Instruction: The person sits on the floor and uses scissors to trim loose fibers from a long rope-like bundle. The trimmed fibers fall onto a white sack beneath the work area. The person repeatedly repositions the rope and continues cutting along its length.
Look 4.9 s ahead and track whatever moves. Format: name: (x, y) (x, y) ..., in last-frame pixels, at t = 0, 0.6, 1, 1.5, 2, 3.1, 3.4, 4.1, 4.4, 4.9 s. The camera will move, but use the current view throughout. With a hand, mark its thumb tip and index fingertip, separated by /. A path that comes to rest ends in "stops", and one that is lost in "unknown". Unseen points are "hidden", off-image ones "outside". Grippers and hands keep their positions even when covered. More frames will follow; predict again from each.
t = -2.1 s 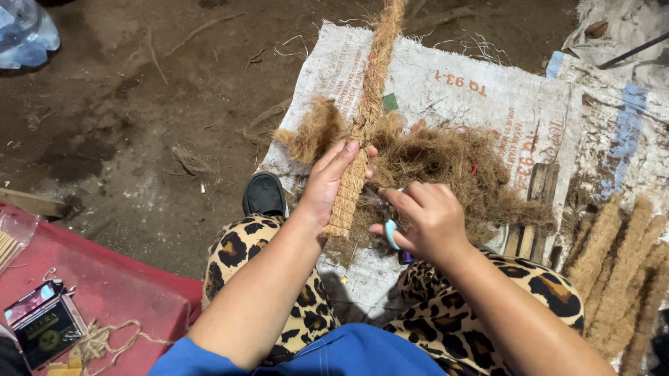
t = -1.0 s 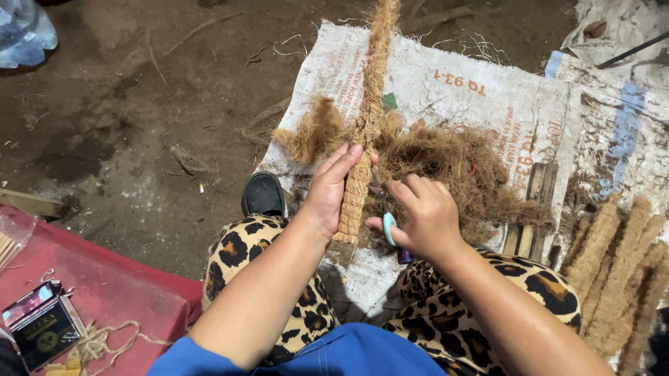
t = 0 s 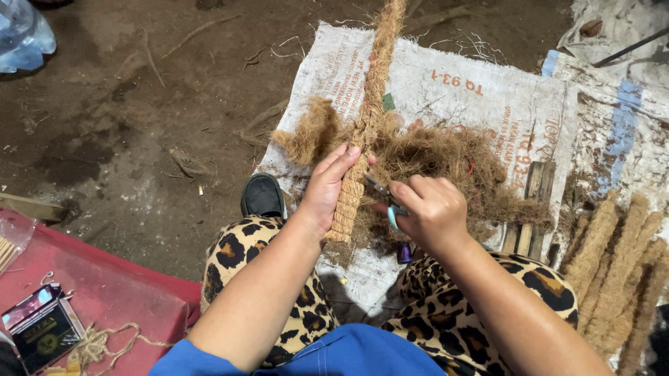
long wrapped coconut fiber pole: (367, 120) (372, 121) (376, 123) (400, 131) (428, 140) (403, 142) (402, 139) (411, 144) stops
scissors with light blue handles: (387, 195) (385, 202) (391, 192) (459, 144) (468, 146) (427, 168) (442, 169) (445, 163) (437, 160) (452, 151)
left hand: (355, 149)/(370, 153) (356, 151)/(376, 141) (362, 151)/(375, 141) (394, 183)/(389, 160) (410, 211)/(398, 167) (398, 185)/(390, 173) (399, 182)/(385, 165) (397, 182)/(395, 178) (394, 183)/(396, 179) (386, 180)/(393, 168)
right hand: (373, 207)/(395, 191) (364, 217)/(385, 175) (371, 203)/(396, 184) (429, 155)/(437, 135) (430, 160)/(451, 141) (421, 188)/(429, 145) (422, 172)/(443, 150) (433, 178)/(452, 146) (427, 166)/(444, 149) (433, 166)/(461, 133)

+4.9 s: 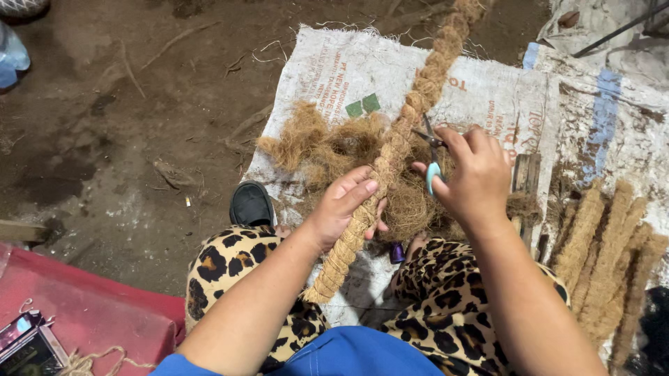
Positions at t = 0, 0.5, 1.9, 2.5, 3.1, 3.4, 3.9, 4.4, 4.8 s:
long wrapped coconut fiber pole: (395, 149) (396, 150) (396, 151) (404, 153) (399, 154) (410, 157) (402, 156) stops
scissors with light blue handles: (434, 149) (436, 152) (455, 142) (465, 144) (466, 139) (459, 136) (473, 131) (472, 133) (466, 132)
left hand: (370, 182)/(377, 170) (372, 185)/(387, 185) (369, 188)/(386, 192) (373, 199)/(384, 194) (373, 200)/(386, 194) (377, 209)/(388, 204) (369, 203)/(385, 196) stops
right hand: (416, 165)/(441, 132) (420, 171)/(444, 138) (430, 163)/(467, 138) (449, 151)/(468, 143) (439, 149)/(469, 136) (438, 154)/(470, 125) (440, 153)/(482, 118) (444, 144)/(472, 130) (442, 145)/(472, 135)

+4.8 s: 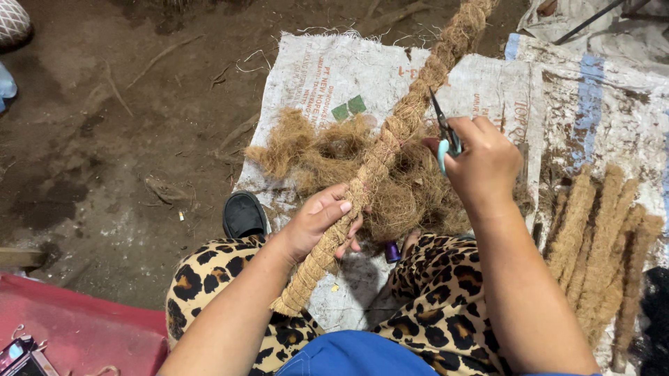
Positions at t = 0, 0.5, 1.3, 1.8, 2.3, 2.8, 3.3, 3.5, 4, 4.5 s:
long wrapped coconut fiber pole: (380, 157) (378, 158) (377, 162) (374, 162) (375, 163) (371, 166) (374, 166) (362, 166) (371, 173) (365, 165)
scissors with light blue handles: (444, 128) (439, 132) (441, 134) (433, 130) (429, 138) (433, 134) (417, 134) (417, 137) (417, 134) (403, 141)
left hand: (350, 203)/(367, 200) (349, 202)/(367, 205) (341, 201)/(368, 213) (337, 202)/(368, 214) (342, 200)/(371, 214) (342, 202)/(369, 213) (344, 209)/(354, 232) (336, 207)/(350, 229) (346, 213)/(358, 241) (346, 182)/(367, 213)
right hand: (422, 143)/(451, 132) (417, 143)/(444, 132) (410, 145)/(438, 132) (408, 138)/(422, 134) (400, 145)/(422, 131) (402, 139)/(428, 131) (402, 147)/(423, 120) (394, 144)/(417, 133) (396, 135)/(421, 121) (382, 151)/(407, 138)

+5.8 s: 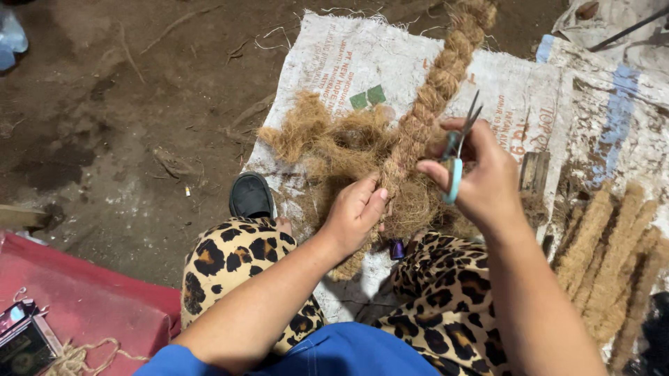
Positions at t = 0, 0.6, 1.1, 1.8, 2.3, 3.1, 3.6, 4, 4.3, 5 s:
long wrapped coconut fiber pole: (409, 146) (380, 140) (380, 140) (370, 140) (367, 142) (375, 145) (375, 144) (372, 144) (385, 146) (386, 144)
scissors with light blue handles: (460, 144) (408, 173) (411, 173) (405, 170) (412, 175) (400, 177) (400, 172) (414, 166) (414, 150) (426, 151)
left hand: (383, 195)/(387, 178) (370, 178)/(371, 182) (372, 175)/(366, 181) (367, 166)/(370, 177) (354, 160)/(377, 171) (358, 166)/(386, 180) (358, 164)/(384, 180) (357, 165)/(381, 179) (366, 173)/(387, 188) (371, 178)/(385, 186)
right hand: (418, 170)/(446, 133) (407, 195)/(417, 156) (406, 193)/(414, 160) (403, 189)/(407, 148) (392, 182)/(407, 157) (393, 192)/(403, 158) (392, 188)/(408, 159) (392, 178)/(418, 159) (400, 172)/(424, 142) (411, 163)/(431, 152)

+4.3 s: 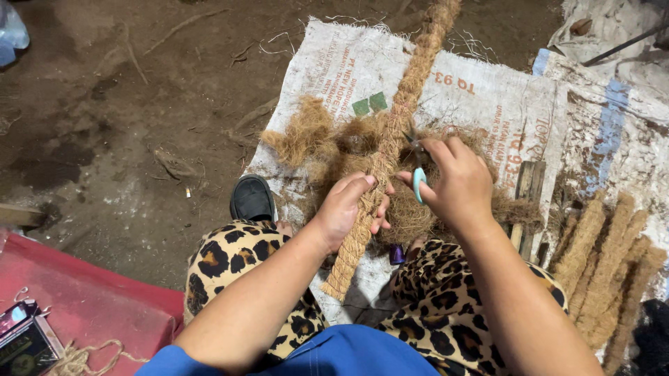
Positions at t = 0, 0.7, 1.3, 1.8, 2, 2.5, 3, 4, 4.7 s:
long wrapped coconut fiber pole: (389, 149) (390, 147) (398, 147) (397, 147) (396, 147) (392, 147) (386, 149) (431, 158) (383, 155)
scissors with light blue handles: (417, 154) (429, 155) (429, 152) (429, 156) (437, 154) (435, 154) (431, 160) (476, 146) (425, 180)
left hand: (370, 176)/(390, 191) (374, 181)/(388, 189) (376, 191)/(368, 177) (380, 188)/(369, 167) (378, 188)/(366, 168) (376, 187)/(361, 164) (373, 186)/(355, 164) (400, 195)/(393, 178) (376, 186)/(377, 166)
right hand: (403, 175)/(427, 146) (414, 166)/(435, 156) (428, 162)/(438, 145) (418, 168)/(438, 154) (419, 164)/(444, 148) (417, 167)/(441, 147) (417, 169)/(440, 166) (449, 153)/(461, 133) (406, 202)/(431, 160)

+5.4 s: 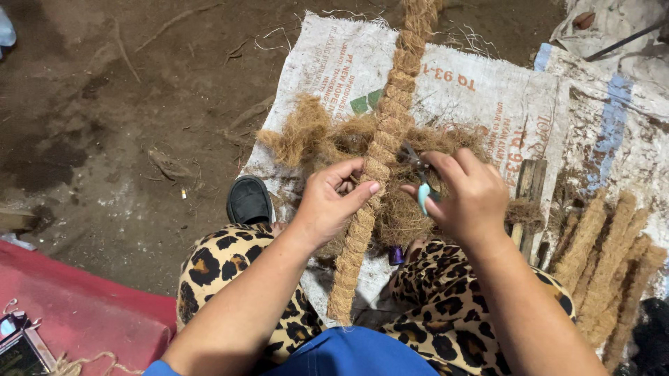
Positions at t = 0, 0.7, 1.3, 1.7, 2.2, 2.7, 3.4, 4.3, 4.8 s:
long wrapped coconut fiber pole: (380, 157) (386, 161) (387, 164) (384, 165) (388, 161) (382, 160) (385, 160) (401, 167) (401, 170)
scissors with light blue handles: (423, 174) (431, 166) (427, 163) (432, 158) (428, 159) (417, 160) (429, 161) (454, 142) (460, 145)
left hand: (375, 188)/(375, 168) (380, 192)/(379, 172) (380, 194)/(378, 174) (379, 189)/(377, 177) (382, 193)/(372, 172) (376, 191)/(366, 165) (379, 190)/(369, 168) (386, 205)/(381, 183) (384, 206)/(378, 191)
right hand: (402, 185)/(429, 155) (404, 184)/(437, 150) (411, 178)/(439, 152) (417, 162)/(438, 149) (415, 166)/(437, 150) (420, 160)/(428, 151) (415, 168)/(437, 156) (430, 156)/(466, 134) (435, 152)/(465, 145)

